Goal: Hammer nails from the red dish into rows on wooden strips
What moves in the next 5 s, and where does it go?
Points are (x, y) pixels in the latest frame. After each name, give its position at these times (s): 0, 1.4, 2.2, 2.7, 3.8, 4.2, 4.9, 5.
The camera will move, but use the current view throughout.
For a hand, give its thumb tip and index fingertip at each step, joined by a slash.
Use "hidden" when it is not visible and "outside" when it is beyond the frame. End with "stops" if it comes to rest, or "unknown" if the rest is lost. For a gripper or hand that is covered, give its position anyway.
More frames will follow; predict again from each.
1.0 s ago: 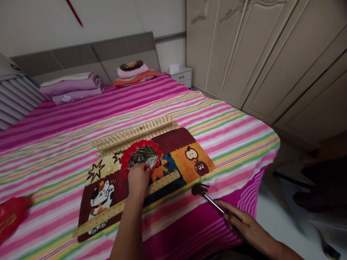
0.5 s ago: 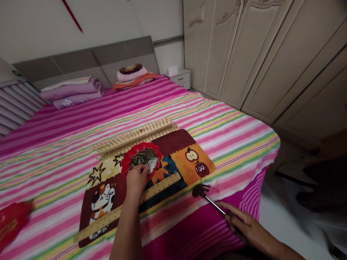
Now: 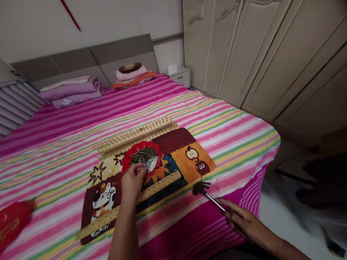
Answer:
claw hammer with steel shaft: (213, 201) (188, 178) (214, 203) stops
metal nail: (143, 167) (166, 177) hidden hidden hidden hidden hidden hidden
metal nail: hidden hidden hidden (148, 166) (154, 181) (157, 179) (163, 179) (162, 180)
left hand: (146, 167)/(144, 166) (166, 178)/(168, 179) (151, 172)/(152, 170) (149, 165)/(149, 168) (155, 183)/(152, 179) (157, 180)/(155, 177) (163, 179)/(161, 179) (162, 179)/(161, 180)
right hand: (224, 210)/(214, 199) (203, 194)/(192, 179) (227, 216)/(214, 203) (224, 212)/(213, 203) stops

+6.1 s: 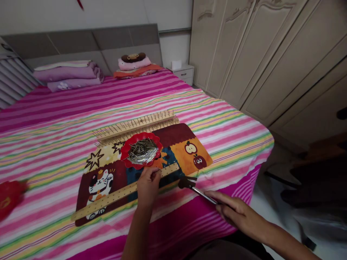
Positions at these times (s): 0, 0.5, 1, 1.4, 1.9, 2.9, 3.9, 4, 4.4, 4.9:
claw hammer with steel shaft: (202, 194) (205, 197) (205, 197) (206, 197) (206, 197) (187, 186) (205, 196) stops
metal nail: hidden hidden (144, 153) (152, 173) (155, 172) (156, 172) hidden hidden hidden hidden
metal nail: hidden hidden hidden hidden hidden hidden hidden (146, 155) (141, 157) (142, 161)
left hand: (158, 170)/(159, 170) (150, 153)/(151, 155) (148, 155)/(146, 153) (154, 172)/(150, 172) (155, 172)/(153, 171) (156, 173)/(156, 172) (147, 156)/(148, 158) (147, 155)/(147, 157) (144, 157)/(142, 155) (143, 162)/(141, 158)
right hand: (217, 205)/(203, 193) (217, 206)/(205, 197) (217, 205)/(206, 196) (217, 205)/(206, 195) (217, 207)/(206, 196) (201, 198)/(188, 185) (216, 205)/(205, 195) stops

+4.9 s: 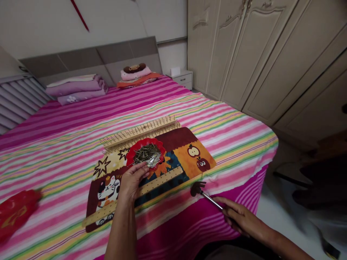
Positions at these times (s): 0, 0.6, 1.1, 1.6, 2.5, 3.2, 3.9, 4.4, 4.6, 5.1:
claw hammer with steel shaft: (210, 199) (211, 200) (211, 200) (211, 199) (170, 180) (207, 199) (206, 199) (206, 199) (206, 199) (178, 185)
metal nail: (147, 166) (156, 175) (152, 177) (154, 178) (155, 179) hidden hidden hidden hidden hidden
metal nail: hidden hidden hidden hidden hidden hidden (139, 171) (148, 181) (149, 181) (151, 182)
left hand: (148, 167)/(146, 163) (156, 175)/(154, 174) (153, 177)/(151, 176) (154, 177)/(154, 176) (156, 180)/(158, 182) (147, 165)/(149, 164) (141, 170)/(139, 170) (150, 179)/(147, 180) (150, 180)/(148, 180) (151, 182)/(151, 182)
right hand: (223, 209)/(214, 197) (223, 209)/(213, 198) (223, 209)/(213, 198) (223, 209)/(213, 200) (180, 188)/(167, 177) (219, 209)/(208, 199) (218, 208)/(209, 198) (218, 209)/(209, 197) (219, 209)/(209, 197) (192, 198)/(180, 186)

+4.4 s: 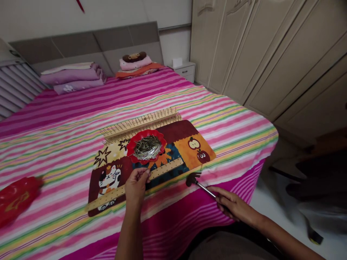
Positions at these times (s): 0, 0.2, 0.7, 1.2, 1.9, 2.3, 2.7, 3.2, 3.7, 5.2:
claw hammer with steel shaft: (204, 189) (205, 189) (178, 174) (176, 176) (205, 192) (204, 192) (204, 192) (205, 192) (201, 194) (207, 190)
metal nail: hidden hidden hidden hidden hidden hidden (141, 171) (144, 173) (146, 175) hidden
left hand: (150, 169)/(147, 170) (151, 169)/(148, 170) (152, 171)/(151, 171) (152, 172)/(152, 173) (148, 155)/(149, 157) (146, 154)/(149, 156) (143, 170)/(140, 169) (146, 172)/(143, 172) (147, 175)/(146, 175) (148, 156)/(149, 156)
right hand: (216, 197)/(207, 187) (216, 198)/(207, 188) (192, 186)/(181, 175) (190, 187)/(177, 176) (216, 198)/(206, 191) (216, 198)/(206, 190) (216, 199)/(207, 190) (216, 199)/(207, 190) (211, 202)/(201, 191) (217, 198)/(208, 190)

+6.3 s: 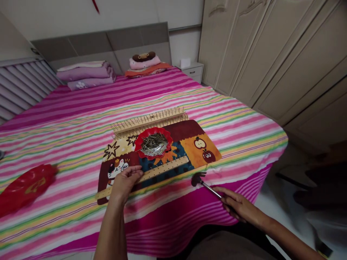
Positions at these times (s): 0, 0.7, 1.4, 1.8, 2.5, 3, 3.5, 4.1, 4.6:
claw hammer with steel shaft: (210, 189) (210, 189) (202, 191) (159, 173) (211, 198) (214, 196) (213, 193) stops
wooden strip with rows of holes: (144, 177) (144, 177) (144, 177) (144, 177) (140, 178) (160, 168) (163, 168) stops
metal nail: (142, 170) (146, 170) (148, 172) (148, 173) hidden hidden hidden hidden hidden
metal nail: hidden hidden hidden hidden hidden hidden hidden (152, 150) (144, 157)
left hand: (143, 171)/(141, 167) (148, 169)/(144, 169) (148, 171)/(148, 173) (148, 172)/(148, 175) (143, 179)/(142, 173) (166, 169)/(165, 163) (155, 151)/(156, 151) (154, 150)/(153, 152) (148, 157)/(144, 152)
right hand: (221, 197)/(212, 188) (222, 198)/(213, 188) (212, 200)/(203, 190) (173, 182)/(160, 172) (223, 209)/(211, 196) (225, 205)/(214, 195) (224, 203)/(214, 193) stops

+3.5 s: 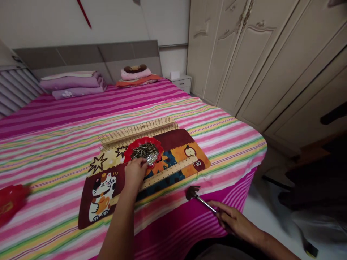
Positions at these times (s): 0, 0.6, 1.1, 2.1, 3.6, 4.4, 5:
claw hammer with steel shaft: (205, 203) (205, 201) (205, 202) (206, 202) (192, 199) (197, 205) (202, 202)
metal nail: hidden (143, 162) (134, 169) (150, 179) (156, 175) (156, 174) hidden
left hand: (146, 163)/(146, 162) (144, 161)/(144, 163) (137, 169)/(134, 164) (152, 180)/(150, 178) (158, 174)/(158, 176) (154, 174)/(156, 173) (148, 163)/(149, 164)
right hand: (216, 212)/(206, 203) (216, 210)/(206, 202) (217, 211)/(207, 201) (217, 211)/(207, 202) (205, 211)/(193, 197) (208, 213)/(197, 202) (212, 210)/(203, 202)

